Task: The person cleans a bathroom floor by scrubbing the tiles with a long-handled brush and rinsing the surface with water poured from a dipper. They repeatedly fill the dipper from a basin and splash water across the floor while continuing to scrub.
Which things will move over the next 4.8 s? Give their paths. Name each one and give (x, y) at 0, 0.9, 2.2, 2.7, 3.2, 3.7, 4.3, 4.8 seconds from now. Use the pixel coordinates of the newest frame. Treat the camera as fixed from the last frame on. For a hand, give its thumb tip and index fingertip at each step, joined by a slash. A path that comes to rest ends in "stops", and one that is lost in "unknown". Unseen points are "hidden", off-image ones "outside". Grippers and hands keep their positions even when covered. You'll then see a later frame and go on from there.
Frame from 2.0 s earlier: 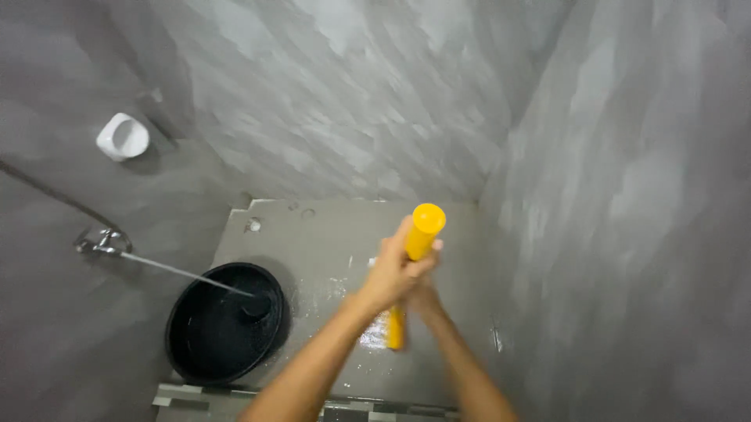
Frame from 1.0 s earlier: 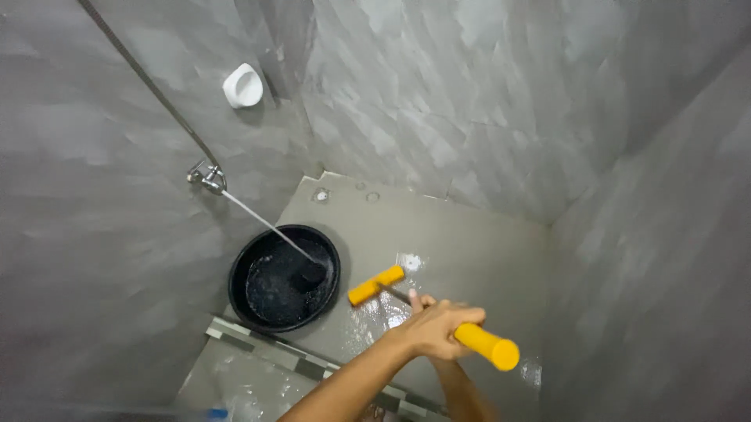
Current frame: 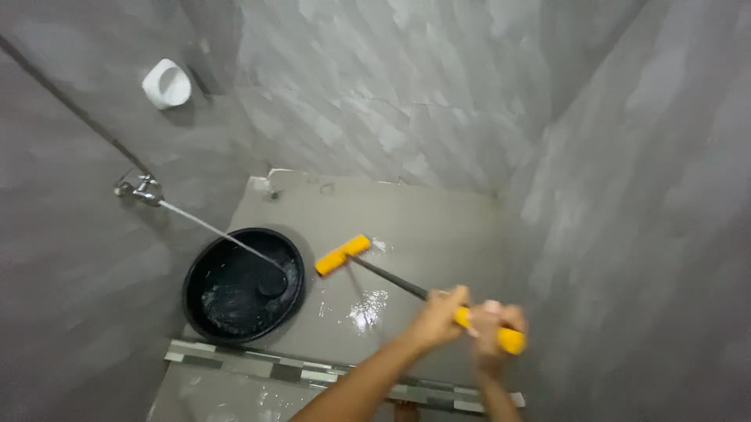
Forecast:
yellow long-handled floor brush: (405, 285) (423, 313) (386, 261) (385, 282) (355, 280) (353, 271) (376, 280) (376, 282)
black plastic water dipper: (271, 282) (271, 282) (271, 282) (271, 282) (271, 282) (271, 282) (271, 282) (239, 274)
left hand: (472, 321)/(463, 304) (475, 325)/(469, 313) (396, 279)/(406, 291) (382, 309)/(383, 306) (236, 296)/(240, 298) (240, 303)/(241, 303) (263, 313)/(267, 306) (259, 312)/(257, 312)
right hand: (490, 307)/(492, 324) (569, 306)/(573, 317) (422, 327)/(418, 311) (405, 318)/(408, 326) (362, 324)/(368, 333) (358, 306)/(369, 314) (380, 319)/(391, 321) (378, 321)/(391, 321)

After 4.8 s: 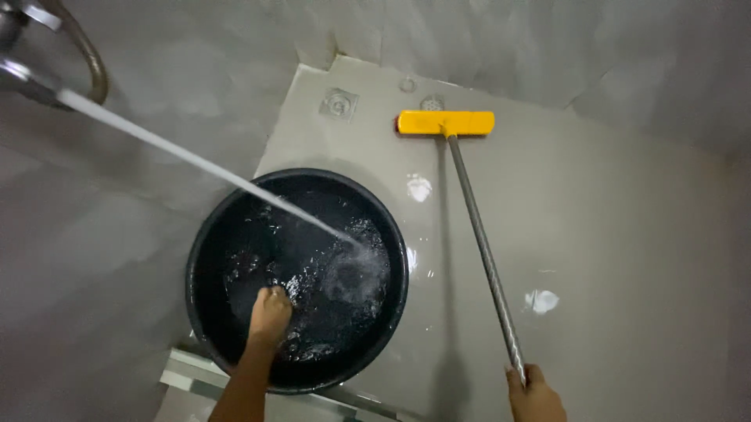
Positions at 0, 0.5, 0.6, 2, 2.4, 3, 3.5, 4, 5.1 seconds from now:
yellow long-handled floor brush: (496, 291) (493, 292) (488, 290) (501, 274) (510, 316) (508, 320) (526, 274) (647, 257) outside
black plastic water dipper: (264, 287) (305, 321) (313, 326) outside (325, 247) (294, 308) (573, 377) hidden hidden
left hand: (282, 309)/(280, 308) (297, 330)/(266, 312) (292, 334)/(268, 341) (627, 311)/(623, 294) (342, 319)/(321, 316) (288, 343)/(296, 367) outside unknown
right hand: (507, 369)/(524, 368) (505, 376)/(522, 373) (501, 376)/(517, 374) (535, 391)/(524, 385) (533, 402)/(537, 402) (527, 421)/(531, 417) (550, 380)/(543, 387) outside outside

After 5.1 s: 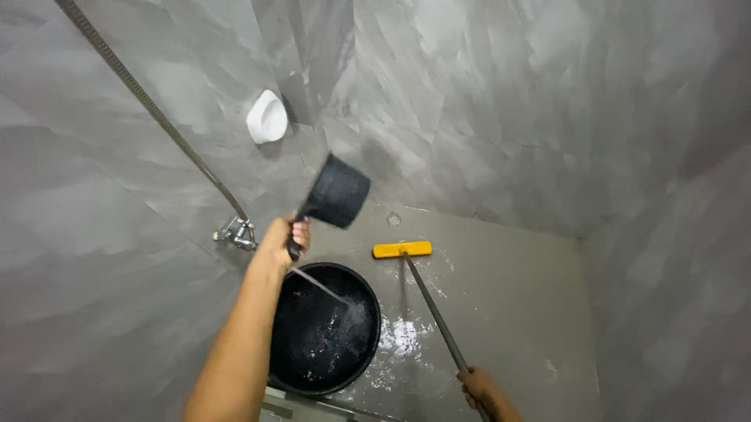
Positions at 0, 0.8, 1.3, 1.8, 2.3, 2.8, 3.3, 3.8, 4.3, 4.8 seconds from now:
yellow long-handled floor brush: (447, 335) (440, 332) (443, 340) (442, 337) (448, 345) (446, 353) (450, 336) (512, 299) (524, 272) (500, 279)
black plastic water dipper: (336, 193) (298, 379) (270, 239) (295, 367) (285, 356) (330, 360) (328, 344) (480, 239) (490, 180) (310, 312)
left hand: (299, 213)/(303, 219) (298, 362)/(298, 364) (280, 242)/(284, 247) (316, 356)/(317, 372) (306, 365)/(303, 368) (325, 363)/(328, 372) (325, 364)/(322, 363) (485, 320)/(476, 309) (488, 271)/(475, 260) (327, 317)/(315, 322)
right hand: (454, 370)/(457, 376) (447, 374)/(450, 381) (451, 381)/(457, 392) (451, 386)/(466, 395) (452, 397)/(464, 406) (460, 401)/(469, 415) (458, 365)/(471, 383) (540, 308)/(535, 303) (581, 267)/(580, 266) (539, 275)/(540, 276)

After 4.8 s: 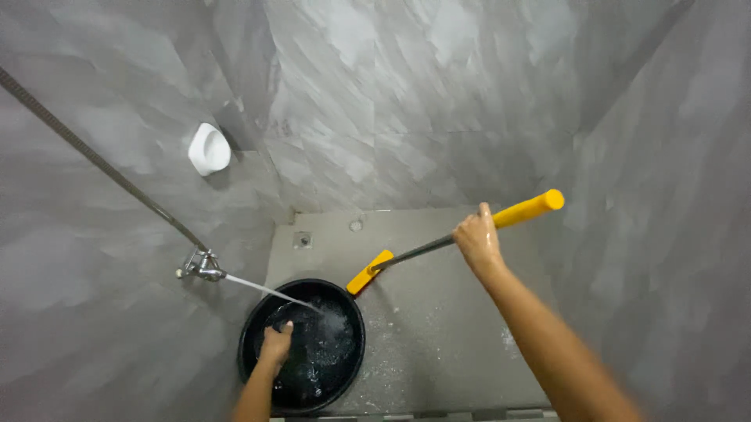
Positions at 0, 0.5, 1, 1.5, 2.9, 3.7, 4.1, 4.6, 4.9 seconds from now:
yellow long-handled floor brush: (437, 244) (433, 272) (504, 314) (545, 302) (621, 327) (659, 359) (555, 324) (658, 357) (557, 344)
black plastic water dipper: (285, 324) (320, 347) stops
left hand: (294, 319)/(285, 327) (406, 311)/(407, 304) (543, 337)/(541, 300) (567, 306)/(562, 291) (596, 323)/(577, 317) (600, 359)/(599, 357) (531, 326)/(529, 318) (629, 357)/(618, 351) (529, 337)/(525, 337)
right hand: (466, 232)/(469, 233) (459, 272)/(459, 270) (601, 349)/(590, 331) (622, 308)/(621, 307) outside outside (688, 352)/(691, 369) outside (681, 363)/(678, 369)

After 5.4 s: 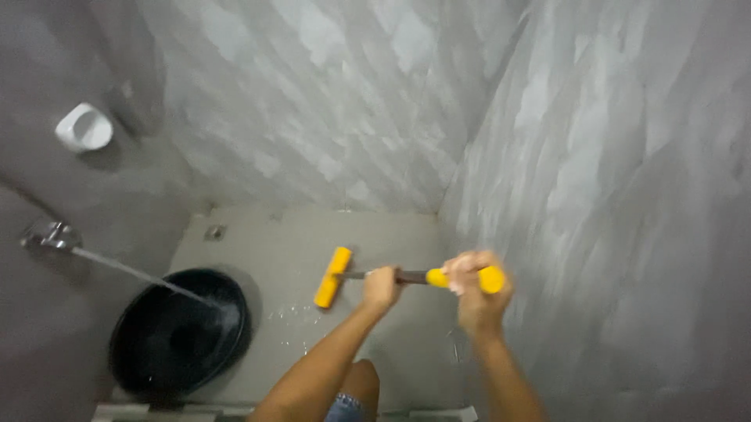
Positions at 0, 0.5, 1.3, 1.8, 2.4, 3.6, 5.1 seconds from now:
yellow long-handled floor brush: (401, 277) (468, 215) (335, 169) (257, 182) (237, 232) (264, 264) (210, 276)
left hand: (407, 281)/(399, 278) (479, 243)/(477, 236) (340, 192)/(340, 191) (260, 170)/(254, 170) (201, 230)/(216, 240) (245, 267)/(255, 269) (227, 274)/(222, 282)
right hand: (465, 262)/(465, 272) (494, 139)/(498, 158) (371, 127)/(373, 129) (275, 154)/(259, 141) (267, 262)/(245, 254) (275, 290)/(271, 283) (220, 295)/(220, 296)

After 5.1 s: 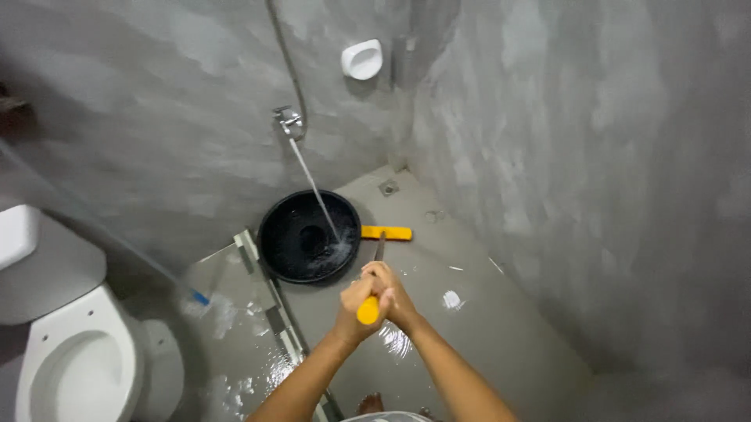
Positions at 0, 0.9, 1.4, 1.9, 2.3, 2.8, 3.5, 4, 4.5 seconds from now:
yellow long-handled floor brush: (378, 264) (630, 388) (596, 398) (479, 284) (571, 307) (674, 361) (581, 262) (491, 222) (510, 224)
left hand: (393, 289)/(383, 292) (588, 396)/(586, 383) (549, 406)/(554, 395) (450, 282)/(454, 281) (531, 320)/(531, 311) (624, 385)/(629, 379) (536, 291)/(538, 283) (460, 228)/(462, 229) (479, 235)/(482, 237)
right hand: (368, 282)/(366, 278) outside outside (566, 330)/(564, 335) outside outside (727, 244)/(727, 250) (573, 232)/(566, 240) (603, 234)/(595, 240)

